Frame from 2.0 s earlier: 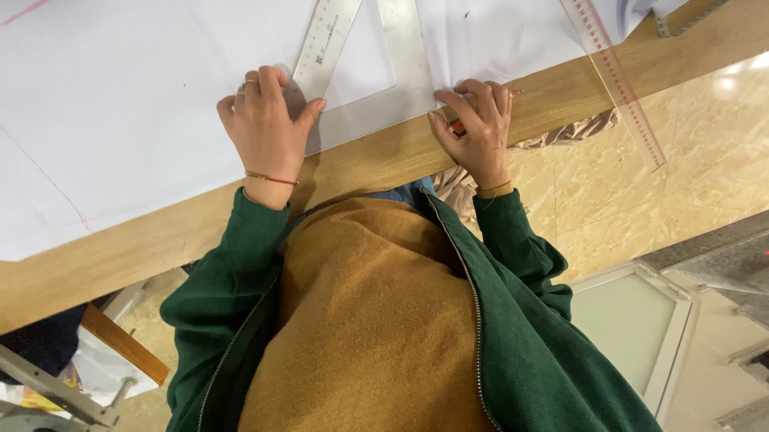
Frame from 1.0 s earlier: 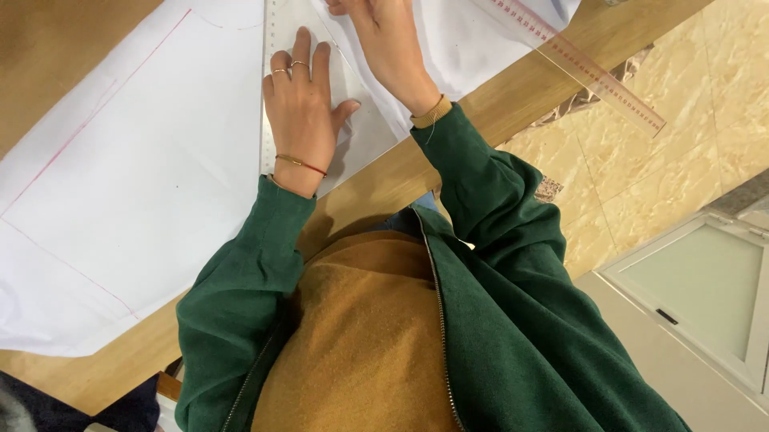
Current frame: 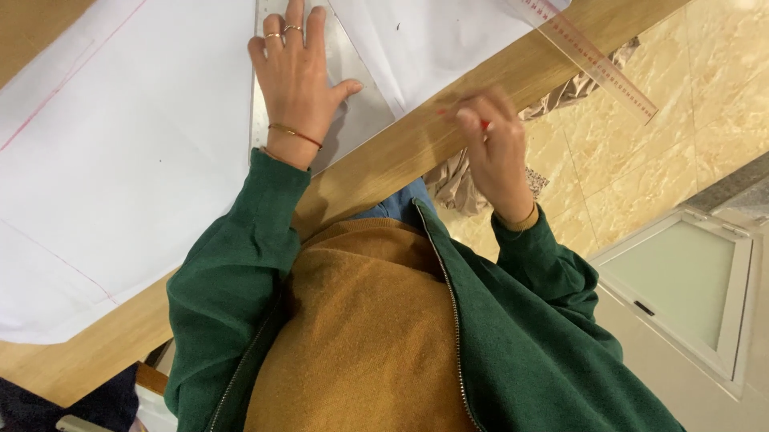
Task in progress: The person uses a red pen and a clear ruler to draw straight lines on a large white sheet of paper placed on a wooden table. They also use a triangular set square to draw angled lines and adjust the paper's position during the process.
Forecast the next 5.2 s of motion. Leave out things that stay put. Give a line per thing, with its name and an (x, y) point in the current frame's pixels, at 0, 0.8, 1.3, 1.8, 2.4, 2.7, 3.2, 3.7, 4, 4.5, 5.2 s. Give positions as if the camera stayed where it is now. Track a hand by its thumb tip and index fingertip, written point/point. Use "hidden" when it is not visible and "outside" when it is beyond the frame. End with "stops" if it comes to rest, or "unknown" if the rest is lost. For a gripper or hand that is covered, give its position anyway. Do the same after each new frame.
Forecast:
clear triangular set square: (310, 72) (287, 79) outside outside stops
red pen: (473, 120) (549, 33) (550, 13) (550, 18) outside outside outside outside outside outside hidden
long clear ruler with red markings: (571, 42) outside outside outside outside outside outside outside outside outside outside
left hand: (360, 87)/(316, 17) (274, 104)/(242, 86) (116, 9)/(114, 21) outside (241, 247)/(202, 226) (255, 240)/(211, 229) (179, 282)/(127, 278) (121, 324)/(99, 316) (127, 330)/(112, 322) (130, 333)/(111, 328) (74, 351)/(62, 337)
right hand: (463, 107)/(443, 110) (522, 40)/(535, 9) (511, 26)/outside outside outside outside (46, 34)/(24, 10) outside outside outside (218, 10)/(223, 23)

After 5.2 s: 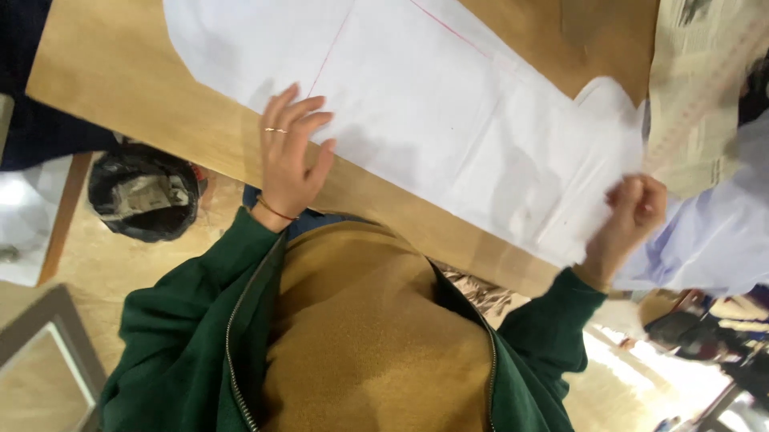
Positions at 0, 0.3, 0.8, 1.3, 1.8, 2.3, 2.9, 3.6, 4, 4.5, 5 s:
red pen: hidden hidden hidden (594, 70) (495, 89) (401, 98) outside outside outside (371, 26) (361, 55)
long clear ruler with red markings: (703, 96) (533, 76) outside outside (494, 2) (295, 56) (294, 88) (289, 97) (287, 99) (288, 103) (287, 108)
left hand: (329, 141)/(328, 121) (375, 158)/(381, 147) (362, 159)/(361, 144) (372, 152)/(375, 140) (358, 77)/(354, 25) (267, 98)/(266, 102) (278, 129)/(275, 93) (271, 133)/(273, 96) (273, 132)/(274, 96) stops
right hand: (634, 178)/(626, 180) (538, 131)/(534, 134) (575, 37)/(570, 49) (546, 34)/(566, 34) (470, 70)/(473, 81) (442, 75)/(398, 78) outside outside outside (369, 28)/(360, 8) (354, 56)/(340, 45)

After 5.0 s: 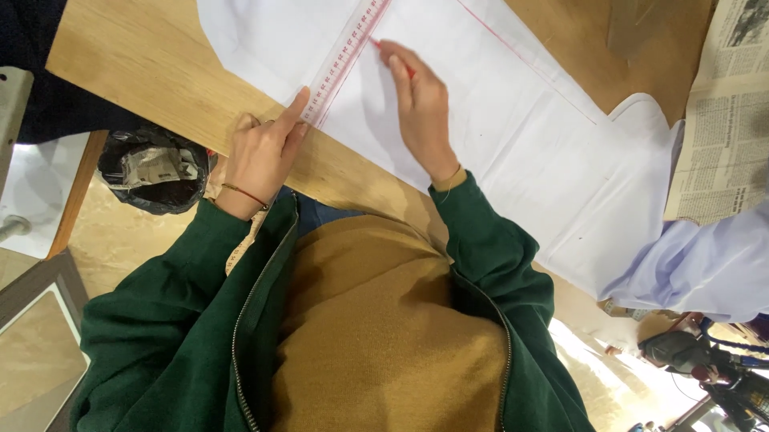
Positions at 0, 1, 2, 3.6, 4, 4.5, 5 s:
red pen: (399, 60) hidden (403, 224) (546, 189) stops
long clear ruler with red markings: (315, 106) (320, 107) (350, 187) (537, 173) stops
newspaper pattern piece: (725, 108) (725, 108) hidden (698, 127) outside (679, 104) (637, 97)
left hand: (301, 127)/(306, 92) (304, 126)/(307, 96) (360, 175)/(363, 140) (555, 229)/(555, 208) (561, 223)/(554, 202) (598, 114)/(611, 96) (576, 154)/(537, 131)
right hand: (392, 61)/(378, 47) (345, 131)/(332, 115) (412, 247)/(430, 218) (739, 137)/outside (758, 175)/(761, 155) (718, 142)/(710, 141) outside

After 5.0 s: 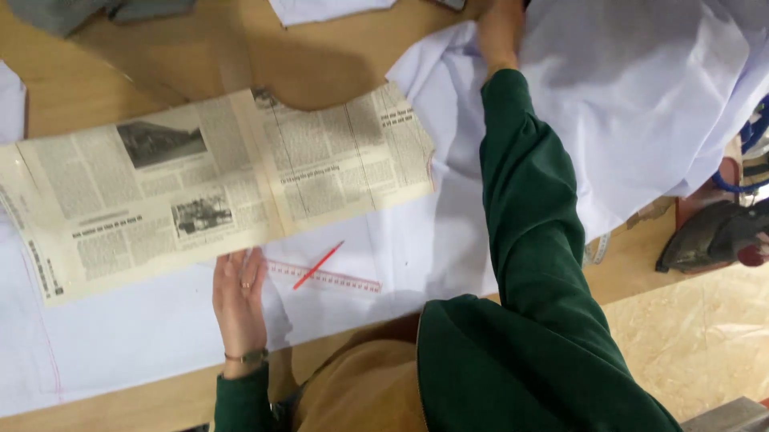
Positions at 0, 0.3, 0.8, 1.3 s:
newspaper pattern piece: (222, 186) (220, 163) (217, 156) (192, 186)
right hand: (496, 5)/outside outside outside outside

